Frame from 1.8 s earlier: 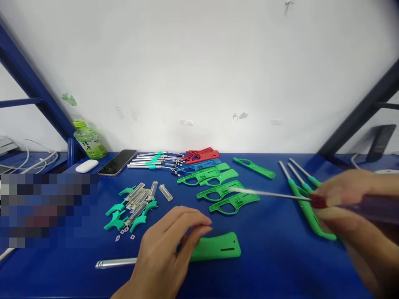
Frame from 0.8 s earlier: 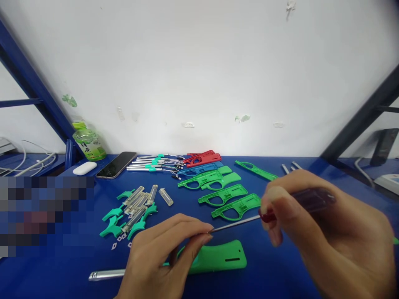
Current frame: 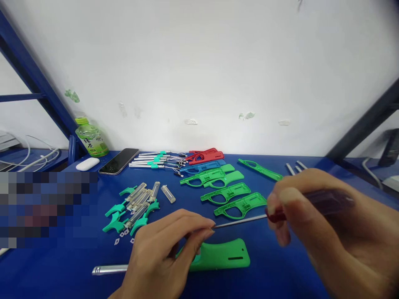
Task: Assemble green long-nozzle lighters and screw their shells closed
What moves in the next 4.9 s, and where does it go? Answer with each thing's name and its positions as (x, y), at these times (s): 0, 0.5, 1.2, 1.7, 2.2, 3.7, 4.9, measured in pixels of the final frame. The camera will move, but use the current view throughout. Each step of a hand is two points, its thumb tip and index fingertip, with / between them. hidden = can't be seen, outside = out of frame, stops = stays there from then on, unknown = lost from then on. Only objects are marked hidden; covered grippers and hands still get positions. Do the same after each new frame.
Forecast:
screwdriver with clear purple and red handle: (275, 214) (273, 215) (265, 221) (300, 239) (280, 223) (264, 224) hidden
assembled green long-nozzle lighter: (187, 258) (187, 258) (187, 258) (194, 262) (193, 261) (178, 263) (184, 261)
left hand: (204, 227)/(216, 229) (206, 231)/(218, 236) (211, 232)/(221, 225) (240, 237)/(258, 226) (241, 242)/(252, 247) (223, 261)/(230, 243) (230, 245)/(238, 269)
right hand: (272, 186)/(270, 215) (275, 184)/(273, 215) (248, 221)/(259, 206) (312, 243)/(278, 226) (271, 224)/(257, 221) (221, 208)/(282, 236) (266, 234)/(265, 251)

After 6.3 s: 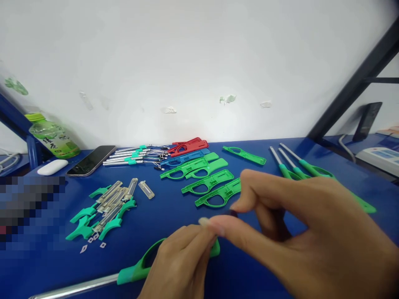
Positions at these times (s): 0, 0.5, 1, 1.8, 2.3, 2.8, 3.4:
screwdriver with clear purple and red handle: (233, 213) (228, 216) (224, 225) (227, 214) (227, 223) (224, 223) (230, 218)
left hand: (207, 239)/(222, 242) (208, 239)/(223, 241) (208, 241)/(219, 251) (207, 239)/(220, 249) (201, 241)/(221, 246) (200, 242)/(215, 258) (204, 244)/(223, 241)
right hand: (209, 211)/(248, 227) (207, 220)/(243, 229) (201, 212)/(230, 219) (203, 227)/(215, 211) (202, 233)/(232, 230) (207, 228)/(229, 230) (216, 214)/(241, 230)

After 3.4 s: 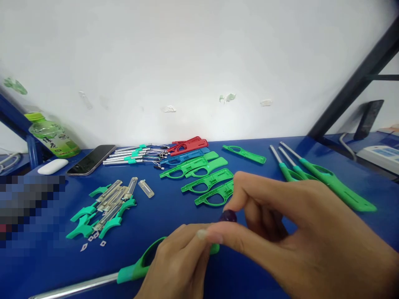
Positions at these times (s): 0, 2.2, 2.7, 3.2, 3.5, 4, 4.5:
screwdriver with clear purple and red handle: (228, 217) hidden hidden hidden (320, 199) (227, 214) (207, 216)
assembled green long-nozzle lighter: (151, 263) (241, 221) (288, 188) (285, 185) stops
left hand: (202, 242)/(221, 240) outside/(309, 290) (290, 234)/(305, 230) (237, 153)/(241, 142) (209, 148)/(210, 136) (133, 163)/(133, 152) (129, 168)/(130, 158)

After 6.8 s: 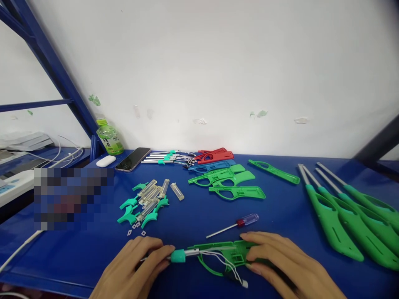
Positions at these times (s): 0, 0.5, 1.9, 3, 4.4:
teal plastic trigger: (150, 218) (150, 218) (150, 218) (149, 218) (225, 254)
left hand: (162, 266)/(170, 249) (159, 261)/(171, 248) (159, 259)/(178, 247) (146, 219)/(143, 218) (206, 248)/(216, 253)
right hand: (255, 263)/(249, 259) (255, 264)/(248, 258) (251, 271)/(237, 260) (247, 258)/(239, 254) (252, 257)/(238, 260)

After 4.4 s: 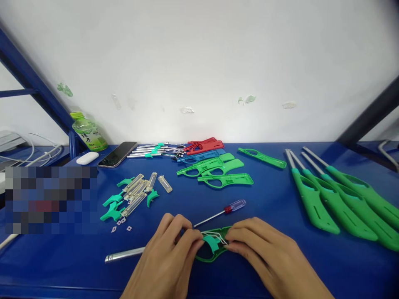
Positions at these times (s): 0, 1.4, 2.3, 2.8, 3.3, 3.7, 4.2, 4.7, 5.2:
metal nozzle with teal collar and wires: (161, 247) (162, 239) (163, 239) (164, 240) (164, 241) (164, 241) (164, 241) (161, 246) (160, 244)
left hand: (193, 238)/(202, 242) (179, 229)/(199, 231) (189, 243)/(206, 236) (188, 234)/(208, 233) (182, 236)/(207, 234) (181, 236)/(208, 235) (180, 235)/(206, 234) (182, 240)/(205, 237) (183, 241)/(205, 237)
right hand: (236, 243)/(224, 246) (233, 246)/(223, 248) (235, 245)/(224, 246) (234, 245)/(225, 247) (234, 246)/(224, 245) (236, 247)/(224, 248) (239, 240)/(225, 240) (229, 227)/(218, 235) (229, 240)/(216, 237)

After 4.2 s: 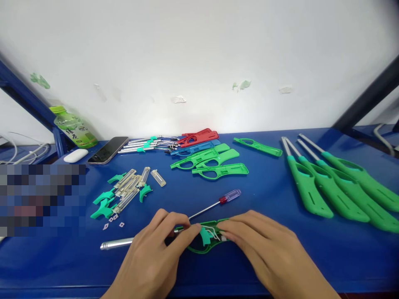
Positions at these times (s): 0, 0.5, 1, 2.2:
left hand: (173, 229)/(200, 227) (175, 234)/(199, 230) (176, 234)/(198, 229) (195, 239)/(203, 231)
right hand: (232, 230)/(218, 231) (223, 218)/(212, 226) (222, 231)/(210, 229) (240, 243)/(220, 237)

